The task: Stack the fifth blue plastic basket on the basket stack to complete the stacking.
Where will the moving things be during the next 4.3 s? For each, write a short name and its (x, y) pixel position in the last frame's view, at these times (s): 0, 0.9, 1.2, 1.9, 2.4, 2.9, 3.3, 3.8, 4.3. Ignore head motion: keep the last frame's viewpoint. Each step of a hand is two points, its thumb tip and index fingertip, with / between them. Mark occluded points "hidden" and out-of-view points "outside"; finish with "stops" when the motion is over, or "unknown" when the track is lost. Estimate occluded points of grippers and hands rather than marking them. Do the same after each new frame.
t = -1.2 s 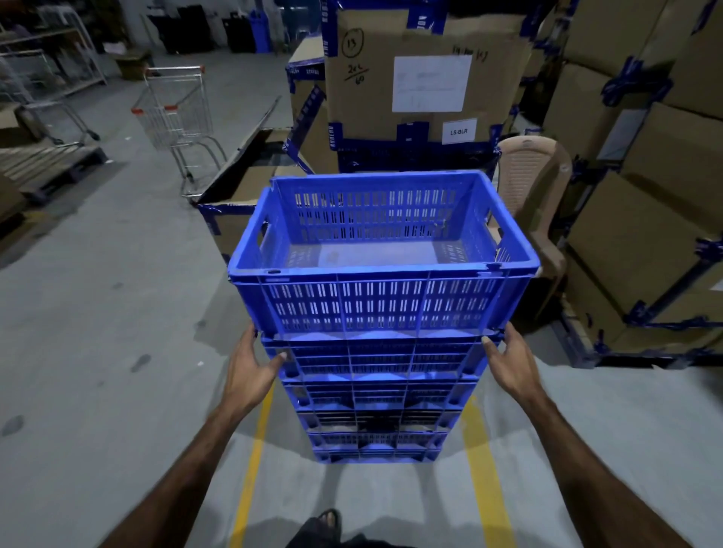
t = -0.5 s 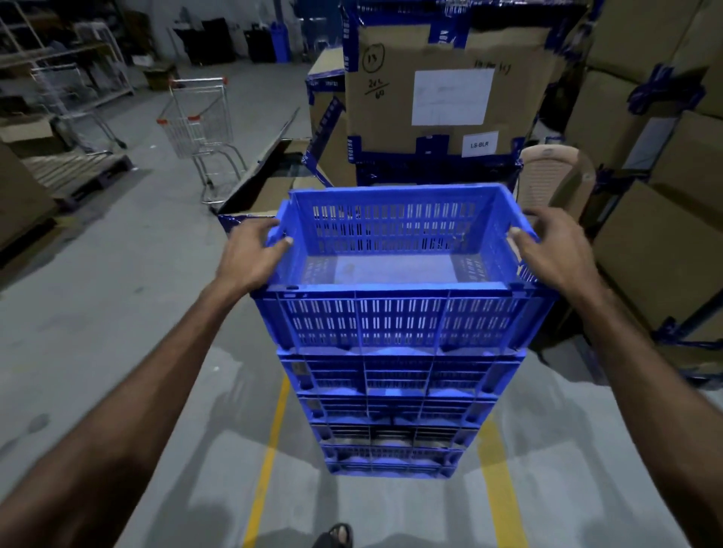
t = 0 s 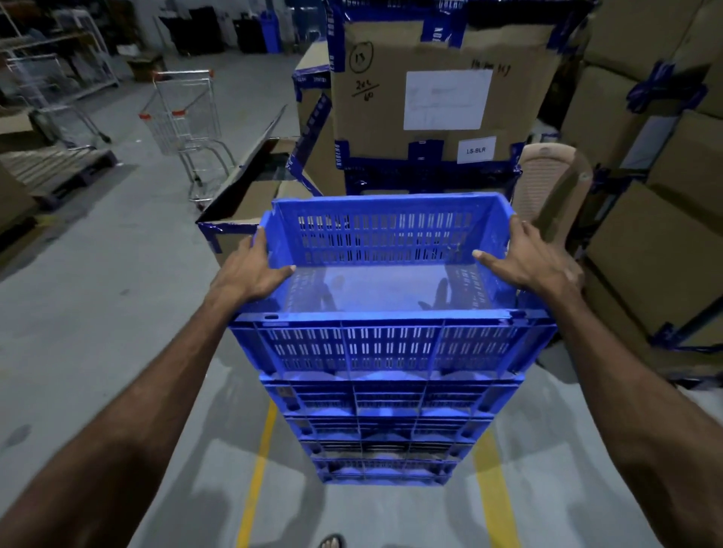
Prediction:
blue plastic basket: (392, 288) (393, 284) (392, 287) (392, 286) (394, 285) (391, 272) (390, 279) stops
left hand: (297, 266)/(264, 229) (299, 270)/(263, 226) (297, 268)/(268, 226) (373, 225)/(367, 190) (383, 239)/(379, 193) (382, 234)/(378, 195) (380, 236)/(377, 194) (378, 239)/(380, 189) (356, 257)/(350, 219)
right hand: (474, 249)/(514, 215) (468, 255)/(505, 218) (469, 240)/(506, 217) (341, 286)/(361, 281) (337, 293)/(361, 297) (339, 291)/(372, 307) (338, 292)/(365, 300) (337, 289)/(359, 292) (360, 274)/(367, 281)

